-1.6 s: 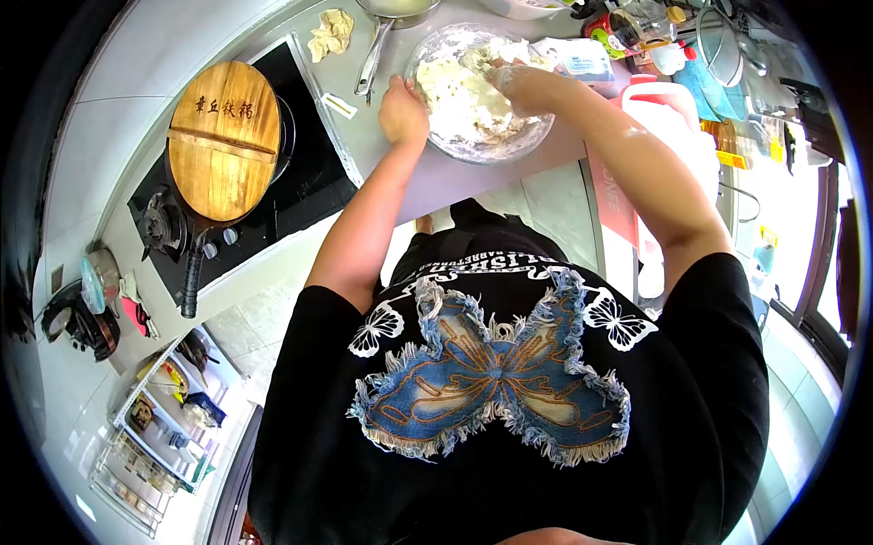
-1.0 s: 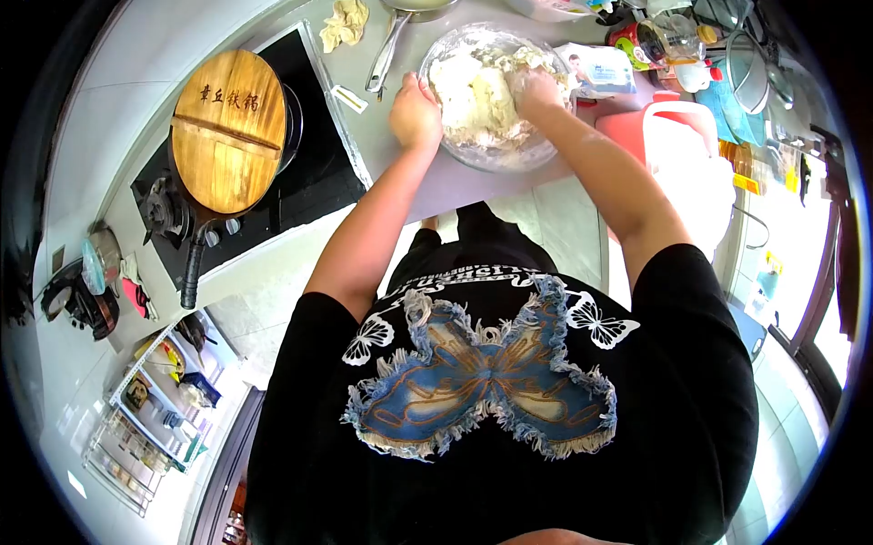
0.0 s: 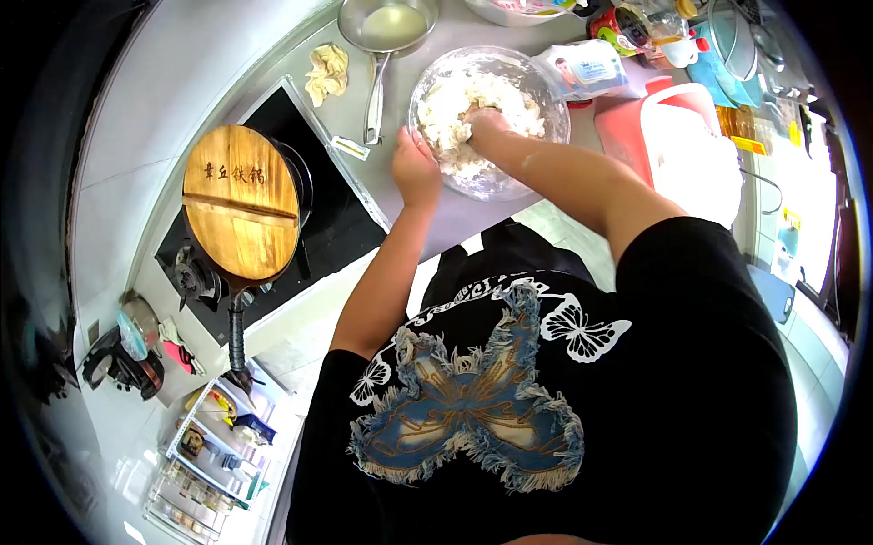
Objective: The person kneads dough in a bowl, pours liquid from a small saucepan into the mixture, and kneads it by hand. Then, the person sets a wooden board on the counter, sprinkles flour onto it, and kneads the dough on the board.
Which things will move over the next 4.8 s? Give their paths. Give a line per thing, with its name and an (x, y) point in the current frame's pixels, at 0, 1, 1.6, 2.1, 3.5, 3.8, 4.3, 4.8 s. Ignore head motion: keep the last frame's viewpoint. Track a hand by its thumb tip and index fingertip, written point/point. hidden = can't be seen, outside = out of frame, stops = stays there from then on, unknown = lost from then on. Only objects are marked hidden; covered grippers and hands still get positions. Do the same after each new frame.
shaggy white dough mass: (471, 120) (472, 122) (485, 138) (497, 115) (507, 132) (503, 142) (483, 126) (487, 112)
left hand: (418, 133)/(414, 131) (419, 140)/(417, 136) (421, 139)/(417, 137) (420, 146)/(418, 148) (435, 150)/(426, 148) (427, 154)/(418, 149) (434, 150)/(426, 149) (427, 164)/(418, 157)
right hand: (473, 138)/(471, 130) (500, 131)/(504, 124) (502, 120)/(504, 109) (482, 159)/(479, 151) (470, 175)/(468, 165) (508, 183)/(504, 172) (474, 111)/(473, 98) (461, 70)/(453, 68)

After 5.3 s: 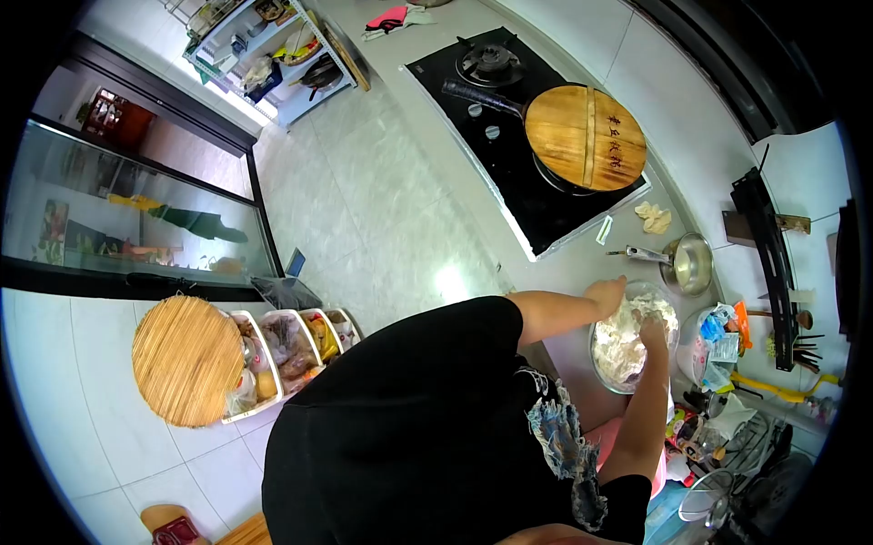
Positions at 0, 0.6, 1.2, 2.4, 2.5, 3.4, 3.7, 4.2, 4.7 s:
right hand: (642, 319)/(645, 319) (641, 345)/(647, 336) (608, 358)/(613, 354) (651, 339)/(649, 337) (645, 336)/(642, 333) (610, 364)/(614, 366) (598, 343)/(597, 347) (606, 362)/(607, 361) (636, 309)/(636, 309)

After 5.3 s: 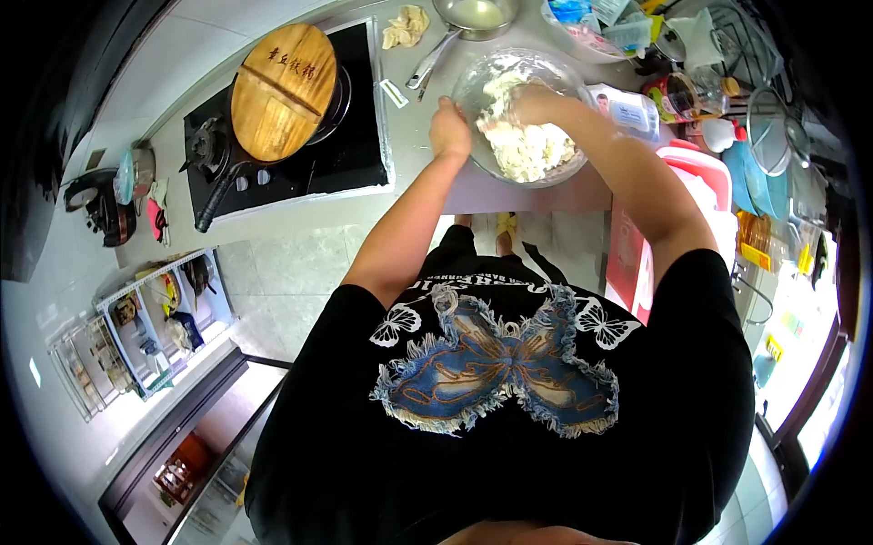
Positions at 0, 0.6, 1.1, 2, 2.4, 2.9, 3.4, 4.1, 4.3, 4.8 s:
clear glass mixing bowl: (524, 117) (520, 121) (522, 117) (524, 116) (525, 114) (527, 115) (530, 86) stops
shaggy white dough mass: (525, 140) (520, 123) (519, 133) (526, 118) (521, 127) (520, 114) stops
small sticky dough clump: hidden hidden hidden hidden hidden (585, 126) (572, 116) (492, 116) (364, 170) (204, 269)
left hand: (458, 107)/(453, 109) (459, 105)/(455, 107) (460, 107)/(453, 106) (459, 105)/(452, 103) (458, 108)/(453, 107) (458, 105)/(452, 105) (406, 106)/(418, 102) (239, 322)/(250, 294) (224, 348)/(228, 327) (187, 349)/(190, 335)
right hand: (492, 125)/(515, 113) (525, 135)/(517, 120) (522, 118)/(526, 118) (508, 157)/(508, 152) (547, 99)/(526, 95) (572, 131)/(573, 128) (564, 97)/(551, 87) (501, 83)/(475, 88) (353, 141)/(338, 157) (191, 251)/(190, 264)

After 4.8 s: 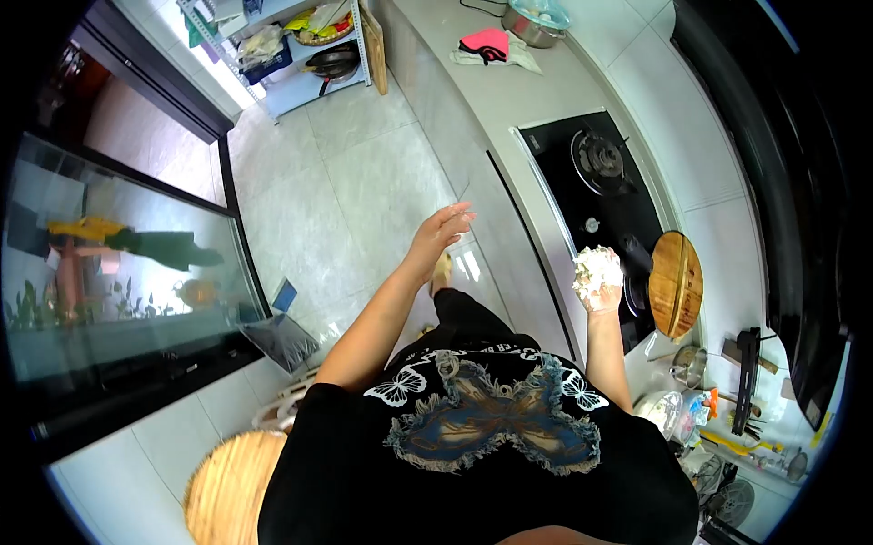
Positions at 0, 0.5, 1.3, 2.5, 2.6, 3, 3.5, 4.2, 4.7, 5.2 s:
small sticky dough clump: (597, 274) (542, 106) (528, 126) (502, 75) (499, 71) (495, 78) (510, 104) (508, 113) (510, 113) (501, 119)
pink and gray cloth: (486, 45) (486, 45) (486, 45) (486, 45) (486, 45) (486, 45) (481, 41) (474, 15) outside outside
black power cord: hidden (473, 3) (473, 3) outside outside outside outside stops
left hand: (461, 217)/(467, 207) (362, 88)/(371, 93) outside/(466, 3) outside outside outside (488, 20)/(483, 17) outside (467, 5)/outside (499, 41)/(500, 34)
right hand: (611, 250)/(605, 254) (552, 89)/(543, 85) (549, 125)/(544, 114) (524, 79)/(517, 69) (521, 76)/(515, 65) (517, 84)/(512, 75) (531, 110)/(527, 101) (528, 119)/(523, 112) (529, 118)/(526, 110) (521, 126)/(517, 118)

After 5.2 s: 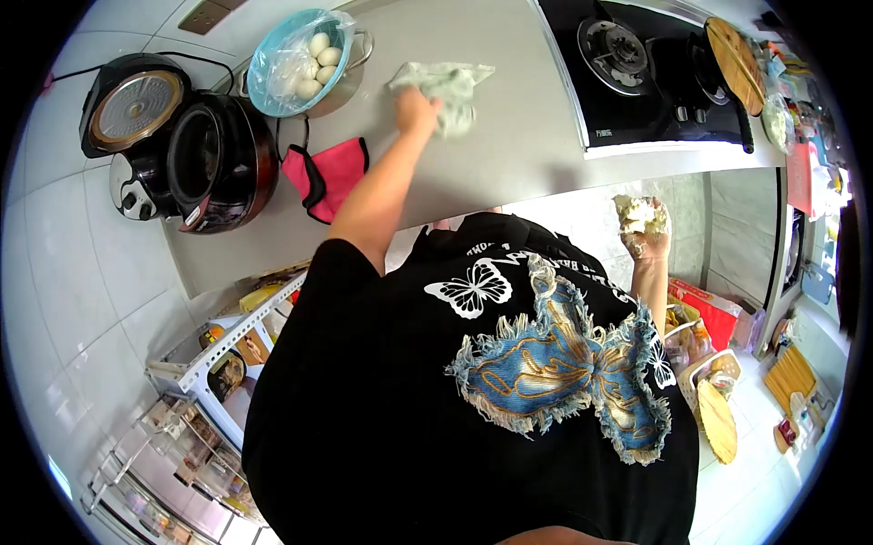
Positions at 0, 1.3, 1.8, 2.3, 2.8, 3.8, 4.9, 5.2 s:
small sticky dough clump: (640, 217) (635, 182) (637, 210) (638, 212) (639, 213) (654, 207) (627, 175) (586, 209)
pink and gray cloth: (327, 177) (362, 180) (400, 153) (399, 160) (455, 146) (457, 140) (495, 125) (495, 125)
pale green rag: (447, 91) (420, 35) stops
left hand: (438, 103)/(419, 95) (314, 148)/(314, 139) (353, 142)/(348, 149) (359, 150)/(350, 154) (549, 143)/(541, 113) (508, 110)/(508, 96) (458, 269)/(443, 244) (382, 269)/(366, 261)
right hand: (655, 199)/(648, 200) (646, 164)/(638, 161) (650, 194)/(642, 189) (651, 197)/(645, 196) (655, 198)/(649, 196) (675, 197)/(662, 185) (639, 146)/(623, 150) (596, 178)/(584, 190)

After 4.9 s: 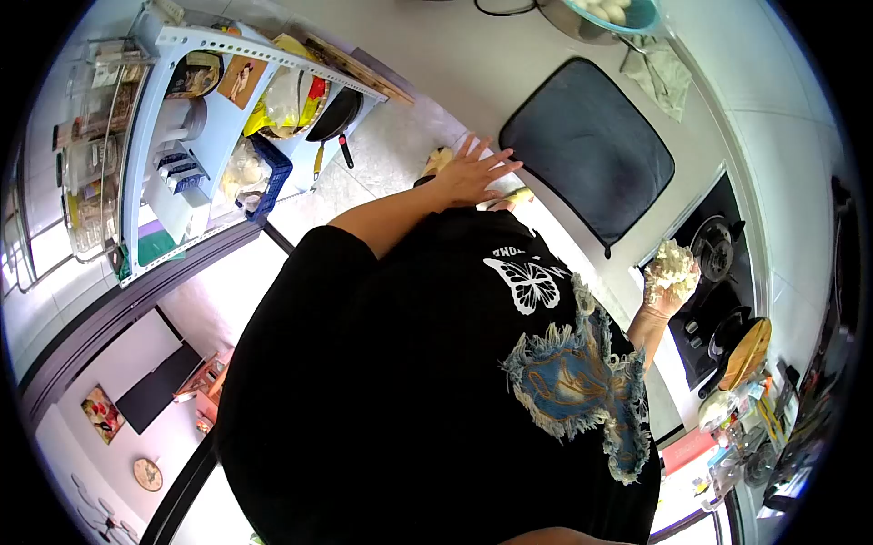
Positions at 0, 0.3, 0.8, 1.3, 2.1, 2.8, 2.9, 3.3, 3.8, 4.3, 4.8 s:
small sticky dough clump: (671, 270) (637, 255) (582, 227) (550, 208) (556, 208) (584, 358) (582, 385) (559, 428) (550, 450) (550, 441) (555, 437)
large wooden board: (363, 69) (363, 69) (363, 69) (365, 58) (411, 81) (459, 192) (469, 201) (488, 269) (549, 425) (601, 506) (675, 423)
left hand: (502, 192)/(519, 165) (447, 128)/(444, 111) (393, 102)/(384, 110) (379, 47)/(384, 59) (416, 88)/(416, 99) (486, 200)/(482, 217) (490, 207)/(481, 218) (498, 294)/(489, 299) (575, 422)/(565, 412) (706, 516)/(714, 486) unknown
right hand: (694, 265)/(688, 254) (661, 248)/(653, 243) (611, 224)/(598, 208) (574, 200)/(558, 186) (581, 207)/(566, 188) (604, 358)/(598, 343) (603, 384)/(595, 373) (576, 434)/(575, 429) (563, 458)/(563, 455) (561, 451)/(562, 449) (569, 445)/(568, 445)

